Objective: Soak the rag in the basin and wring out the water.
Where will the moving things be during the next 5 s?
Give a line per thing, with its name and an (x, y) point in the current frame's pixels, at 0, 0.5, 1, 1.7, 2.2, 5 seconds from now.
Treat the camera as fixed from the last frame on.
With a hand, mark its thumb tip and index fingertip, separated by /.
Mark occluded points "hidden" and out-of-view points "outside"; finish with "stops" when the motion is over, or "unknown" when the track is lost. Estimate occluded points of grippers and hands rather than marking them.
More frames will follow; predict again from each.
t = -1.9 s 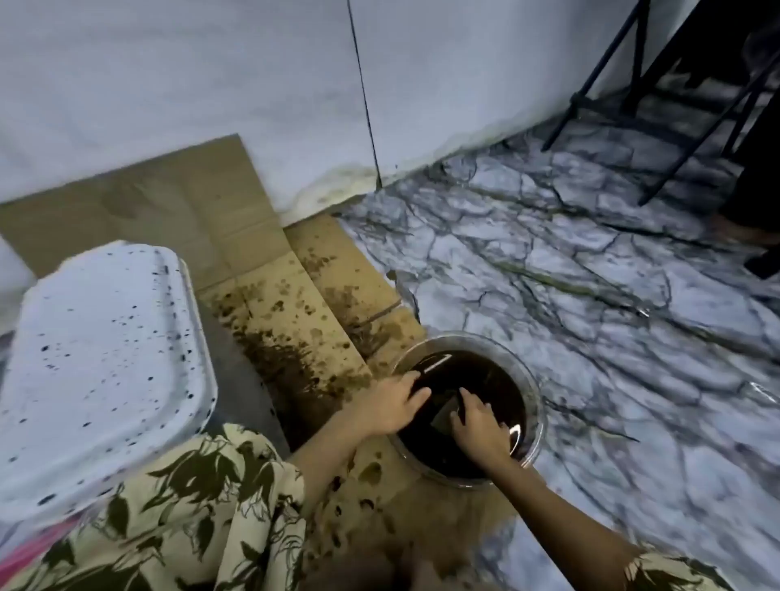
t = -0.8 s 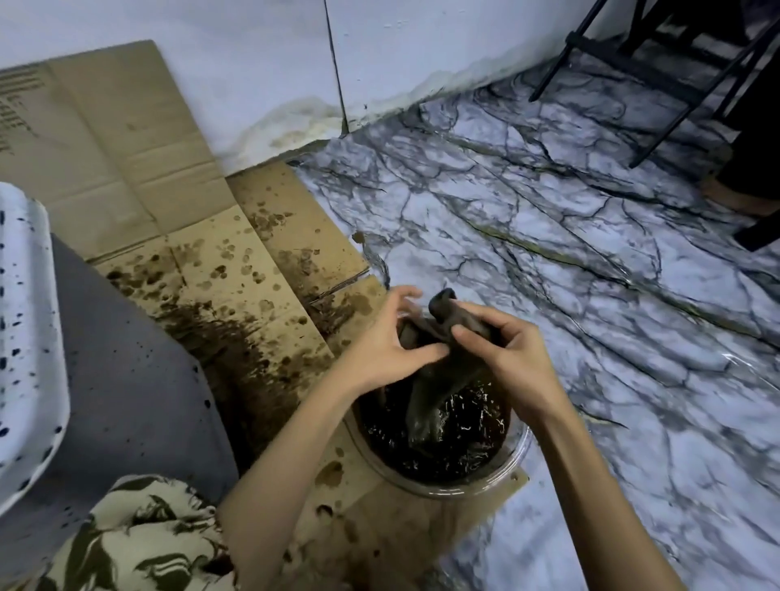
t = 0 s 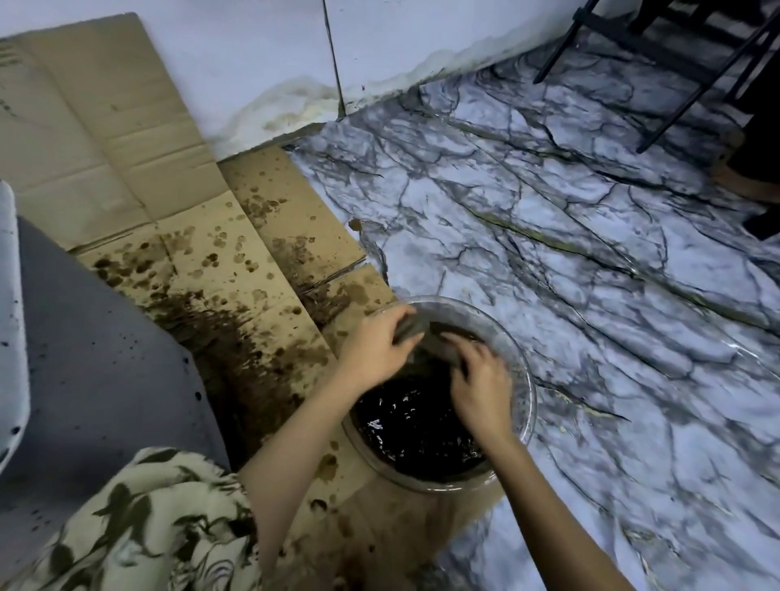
gray-brown rag: (430, 345) (423, 367) (430, 332) (431, 347) (437, 337) (436, 383)
left hand: (421, 337)/(418, 319) (412, 357)/(404, 349) (400, 308)/(404, 289) (460, 393)/(431, 314) (440, 330)/(461, 313) (434, 327)/(439, 348)
right hand: (454, 370)/(446, 332) (445, 367)/(436, 361) (469, 320)/(459, 302) (426, 313)/(407, 316) (456, 355)/(417, 363) (394, 383)/(398, 388)

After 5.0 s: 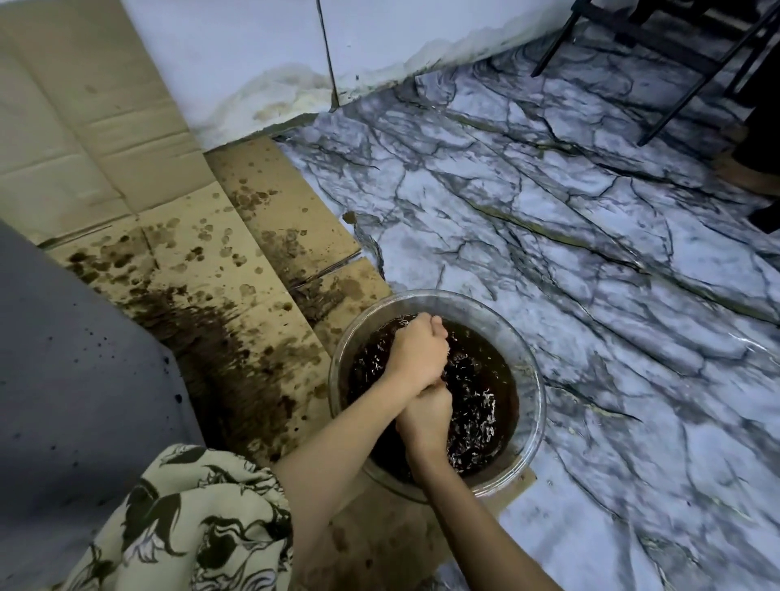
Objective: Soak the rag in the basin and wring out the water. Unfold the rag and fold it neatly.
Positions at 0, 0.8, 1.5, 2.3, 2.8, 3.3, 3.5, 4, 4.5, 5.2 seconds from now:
gray-brown rag: (438, 383) (439, 378) (441, 374) (431, 337) (460, 374) (433, 362) (444, 319) hidden hidden hidden

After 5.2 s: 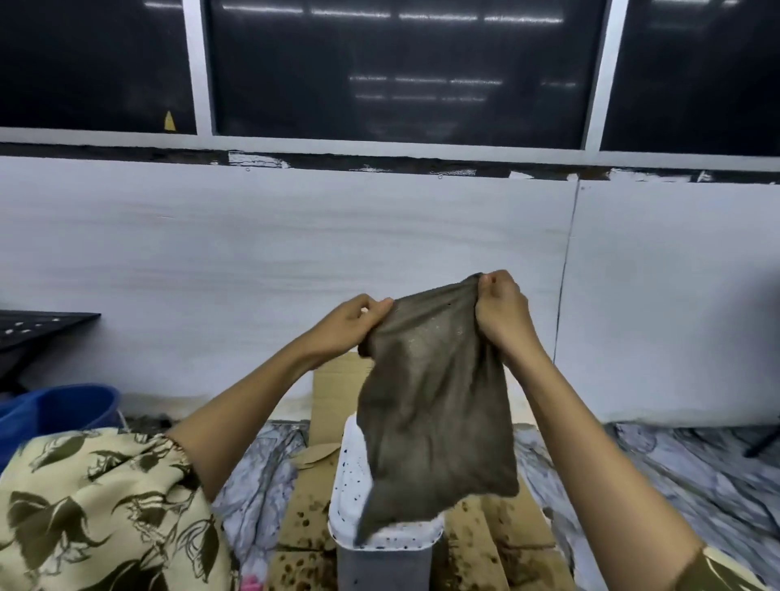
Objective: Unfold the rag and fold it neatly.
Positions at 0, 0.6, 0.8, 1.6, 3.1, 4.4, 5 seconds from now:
gray-brown rag: (435, 402) (444, 370) (420, 386) (405, 409) (414, 414) (434, 392) (440, 399)
left hand: (397, 303)/(385, 326) (355, 346)/(395, 399) (334, 339)/(361, 355) (310, 353)/(307, 351) (429, 348)/(422, 339) (373, 348)/(379, 351) (425, 321)/(423, 334)
right hand: (486, 279)/(476, 294) (501, 296)/(490, 284) (530, 315)/(522, 298) (532, 373)/(521, 361) (432, 338)/(417, 342) (482, 341)/(485, 344) (428, 364)/(411, 345)

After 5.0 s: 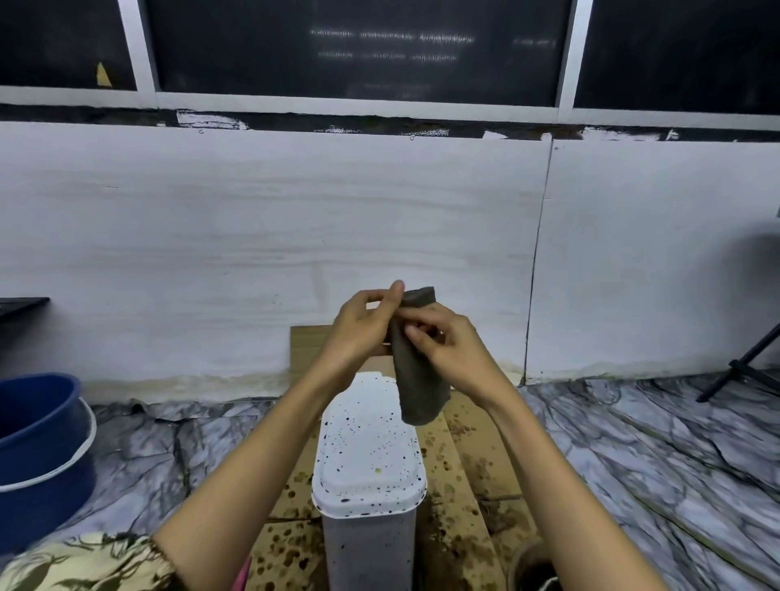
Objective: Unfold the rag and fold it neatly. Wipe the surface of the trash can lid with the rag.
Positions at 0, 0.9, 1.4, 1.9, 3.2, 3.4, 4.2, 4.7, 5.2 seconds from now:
gray-brown rag: (419, 366) (375, 402) (370, 390) (401, 408) (387, 379) (402, 419) (414, 426) (375, 379) (388, 418)
left hand: (401, 287)/(400, 300) (356, 324)/(347, 328) (347, 400)/(346, 401) (342, 405)/(344, 418) (347, 408)/(340, 401) (346, 408)/(340, 403) (348, 406)/(342, 402) (344, 404)/(340, 403) (341, 402)/(343, 413)
right hand: (406, 331)/(388, 312) (381, 350)/(382, 349) (356, 411)/(368, 390) (395, 421)/(399, 407) (388, 380)/(385, 372) (398, 438)/(392, 417) (415, 424)/(404, 423) (376, 380)/(374, 376) (387, 426)/(380, 405)

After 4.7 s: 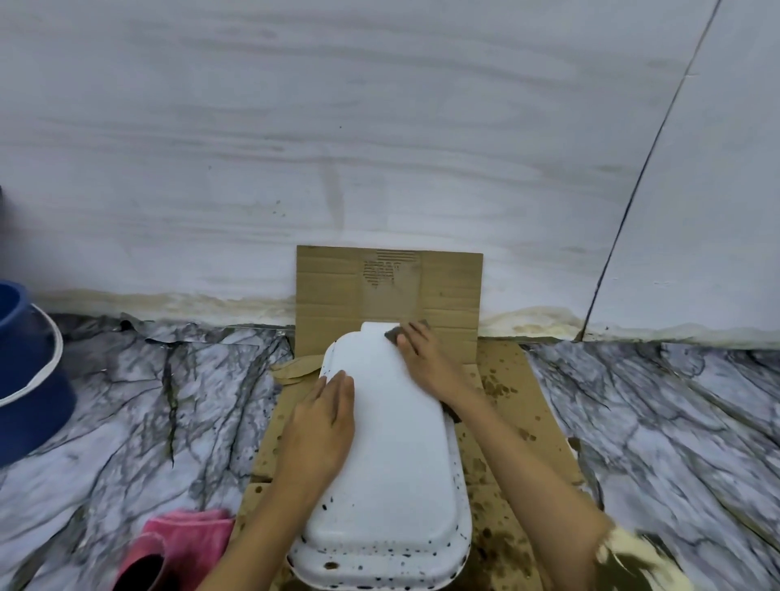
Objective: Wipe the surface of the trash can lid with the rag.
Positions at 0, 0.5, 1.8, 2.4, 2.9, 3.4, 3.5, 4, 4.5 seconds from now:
gray-brown rag: (400, 338) (416, 412) (439, 449) (362, 403) (372, 381) (358, 374) (364, 386) (365, 393) (371, 351)
gray trash can with white lid: (384, 469) (384, 469) (384, 469) (384, 469) (384, 469) (384, 469) (384, 469) (398, 490) (403, 472)
left hand: (347, 381)/(344, 371) (342, 379)/(347, 388) (329, 377)/(335, 380) (290, 375)/(290, 372) (374, 361)/(349, 329) (372, 353)/(343, 329) (387, 377)/(360, 336) (373, 364)/(362, 337) (374, 324)/(379, 334)
right hand: (401, 340)/(399, 330) (413, 429)/(404, 388) (392, 465)/(374, 421) (396, 318)/(398, 295) (424, 366)/(424, 354) (417, 374)/(429, 355) (418, 375)/(432, 355) (387, 381)/(403, 349) (399, 387)/(394, 359)

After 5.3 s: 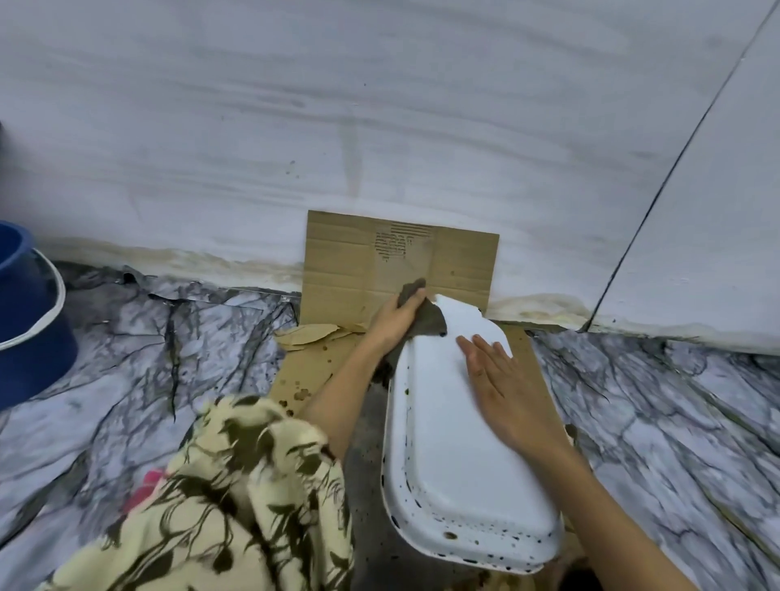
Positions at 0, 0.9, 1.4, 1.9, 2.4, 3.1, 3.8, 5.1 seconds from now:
gray-brown rag: (417, 320) (424, 425) (428, 320) (415, 368) (417, 382) (392, 410) (364, 459) (458, 524)
gray trash can with white lid: (453, 451) (465, 458) (455, 448) (455, 451) (458, 452) (455, 452) (442, 445) (472, 456)
left hand: (428, 296)/(423, 300) (431, 401)/(430, 360) (433, 301)/(437, 312) (415, 345)/(413, 336) (424, 361)/(431, 328) (398, 398)/(415, 387) (382, 472)/(388, 442) (464, 530)/(481, 484)
right hand: (469, 364)/(459, 339) (486, 366)/(477, 343) (470, 361)/(461, 340) (470, 360)/(463, 338) (474, 359)/(468, 337) (477, 361)/(469, 338) (451, 359)/(445, 334) (524, 372)/(518, 350)

